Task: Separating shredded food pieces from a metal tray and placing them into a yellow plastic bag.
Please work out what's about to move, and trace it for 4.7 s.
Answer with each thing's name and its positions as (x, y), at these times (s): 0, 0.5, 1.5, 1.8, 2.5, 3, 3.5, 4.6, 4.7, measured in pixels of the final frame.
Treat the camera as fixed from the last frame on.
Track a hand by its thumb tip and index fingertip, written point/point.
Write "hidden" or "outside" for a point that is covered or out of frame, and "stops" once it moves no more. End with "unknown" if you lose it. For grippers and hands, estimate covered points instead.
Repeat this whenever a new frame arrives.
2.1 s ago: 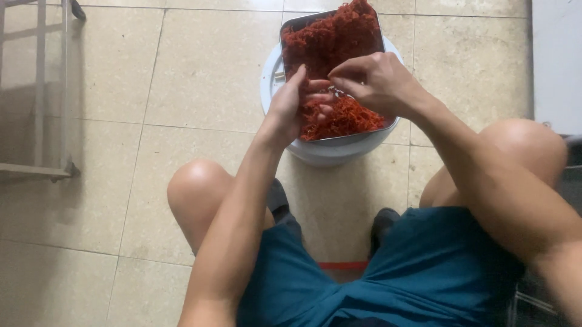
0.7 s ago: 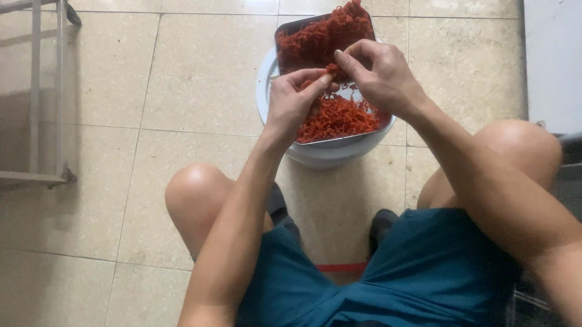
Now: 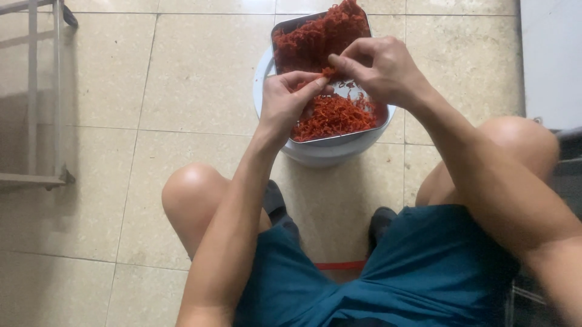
small piece of red shredded food: (328, 73) (327, 78) (324, 70) (328, 75) (330, 78) (331, 77) (327, 81) (334, 80) (337, 82)
left hand: (321, 83)/(325, 79) (324, 84)/(329, 83) (320, 81)/(325, 79) (323, 85)/(331, 81) (326, 89)/(328, 88) (325, 88)/(327, 85) (327, 89)/(328, 85) (338, 90)/(331, 83) (340, 94)/(335, 87)
right hand: (335, 64)/(340, 68) (332, 77)/(336, 75) (339, 68)/(345, 65) (331, 69)/(334, 69) (335, 61)/(340, 65) (337, 67)/(336, 66) (330, 78)/(335, 76) (336, 73)/(338, 77) (341, 67)/(342, 70)

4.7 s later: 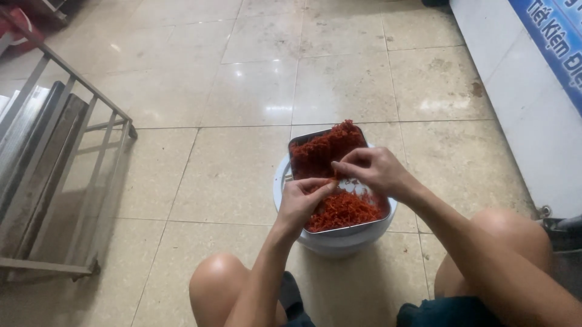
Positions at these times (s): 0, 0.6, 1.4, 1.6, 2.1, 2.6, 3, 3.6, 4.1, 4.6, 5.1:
small piece of red shredded food: (336, 178) (333, 175) (330, 174) (323, 179) (328, 179) (331, 178) (327, 173) (330, 174) (329, 176) (329, 173) (326, 165)
left hand: (338, 188)/(334, 182) (334, 181)/(331, 177) (327, 179)/(326, 175) (320, 183)/(323, 186) (309, 168)/(330, 191) (321, 184)/(329, 180) (320, 182)/(320, 170) (329, 184)/(329, 175) (327, 182)/(329, 173) (325, 180)/(328, 172) (307, 174)/(309, 167)
right hand: (337, 168)/(339, 169) (336, 166)/(336, 170) (338, 163)/(339, 170) (343, 163)/(345, 166) (341, 184)/(334, 178) (343, 178)/(335, 170) (346, 175)/(341, 165) (337, 178)/(334, 176) (338, 180)/(336, 180) (335, 172)/(336, 175) (345, 160)/(344, 159)

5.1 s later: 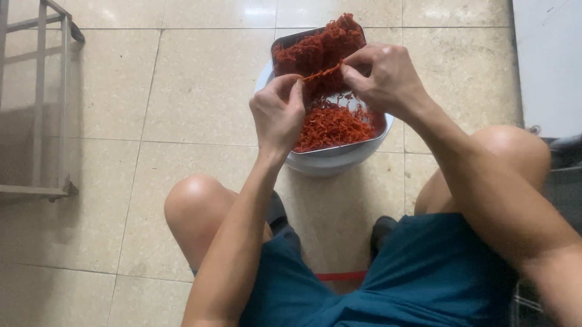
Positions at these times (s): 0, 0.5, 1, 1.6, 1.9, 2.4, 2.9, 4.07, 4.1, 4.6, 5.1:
small piece of red shredded food: (322, 74) (330, 78) (324, 90) (325, 79) (304, 72) (313, 85) (320, 84) (320, 87) (319, 87) (329, 77) (318, 87)
left hand: (299, 85)/(301, 77) (322, 97)/(317, 93) (319, 97)/(323, 88) (313, 89)/(317, 76) (295, 75)/(295, 65) (307, 84)/(309, 76) (320, 89)/(322, 82) (309, 93)/(312, 82) (306, 92)/(310, 82) (318, 96)/(310, 68) (320, 97)/(317, 85)
right hand: (346, 68)/(345, 67) (344, 77)/(340, 72) (332, 94)/(331, 92) (336, 76)/(335, 73) (353, 65)/(350, 65) (333, 94)/(338, 85) (330, 89)/(327, 85) (335, 84)/(332, 82) (335, 83)/(332, 80) (341, 78)/(338, 71) (342, 79)/(345, 74)

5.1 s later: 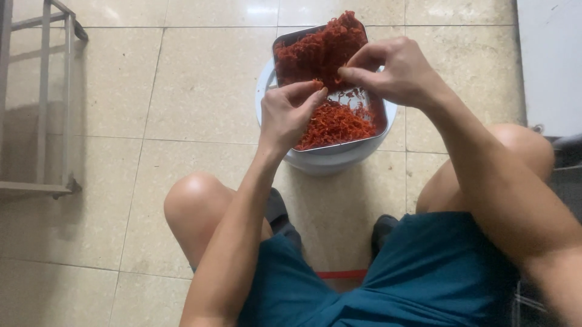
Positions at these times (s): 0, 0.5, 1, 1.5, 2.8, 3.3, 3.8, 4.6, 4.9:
left hand: (322, 95)/(319, 83) (325, 92)/(328, 84) (321, 98)/(326, 87) (316, 97)/(321, 88) (301, 124)/(302, 124) (313, 113)/(313, 110) (291, 64)/(301, 69) (312, 76)/(313, 78) (288, 49)/(319, 56)
right hand: (344, 77)/(347, 72) (330, 87)/(328, 80) (330, 89)/(327, 86) (332, 88)/(330, 84) (325, 117)/(317, 112) (346, 102)/(342, 98) (343, 96)/(334, 88) (353, 106)/(346, 94) (331, 74)/(324, 44)

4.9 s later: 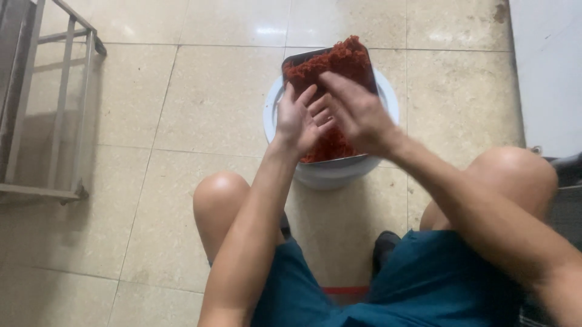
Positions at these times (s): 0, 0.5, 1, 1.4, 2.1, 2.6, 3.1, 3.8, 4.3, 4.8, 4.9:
yellow plastic bag: hidden outside outside outside outside (522, 81) (275, 187) (196, 188) (216, 167) (225, 186) (226, 189)
large clump of red shredded food: hidden outside outside outside outside (454, 126) (270, 211) (200, 198) (220, 183) (235, 195) (240, 195)
left hand: (286, 77)/(314, 84) (304, 115)/(288, 101) outside outside outside outside (215, 138)/(164, 97) (99, 186)/(122, 202) (182, 195)/(189, 196) (183, 206)/(170, 204) (184, 205)/(168, 204)
right hand: (325, 100)/(319, 74) (312, 96)/(310, 72) outside outside outside outside unknown

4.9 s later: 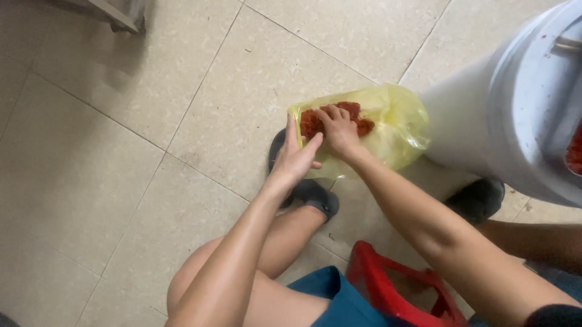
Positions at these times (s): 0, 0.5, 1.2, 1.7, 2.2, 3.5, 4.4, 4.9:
yellow plastic bag: (366, 129) (361, 132) (365, 125) (375, 127) (372, 118) (372, 136) (362, 121) (360, 119)
large clump of red shredded food: (335, 122) (345, 124) (346, 125) (347, 127) (349, 134) (348, 135) (334, 134) (344, 138)
left hand: (321, 137)/(288, 117) (307, 148)/(289, 124) (308, 129)/(305, 130) (308, 128)/(297, 126) (331, 134)/(299, 111) (337, 162)/(307, 129) (327, 149)/(290, 119) (332, 148)/(294, 119)
right hand: (319, 142)/(314, 113) (353, 122)/(355, 98) (350, 118)/(359, 109) (325, 134)/(326, 121) (331, 143)/(326, 123) (337, 147)/(355, 118) (341, 125)/(339, 116) (310, 146)/(320, 124)

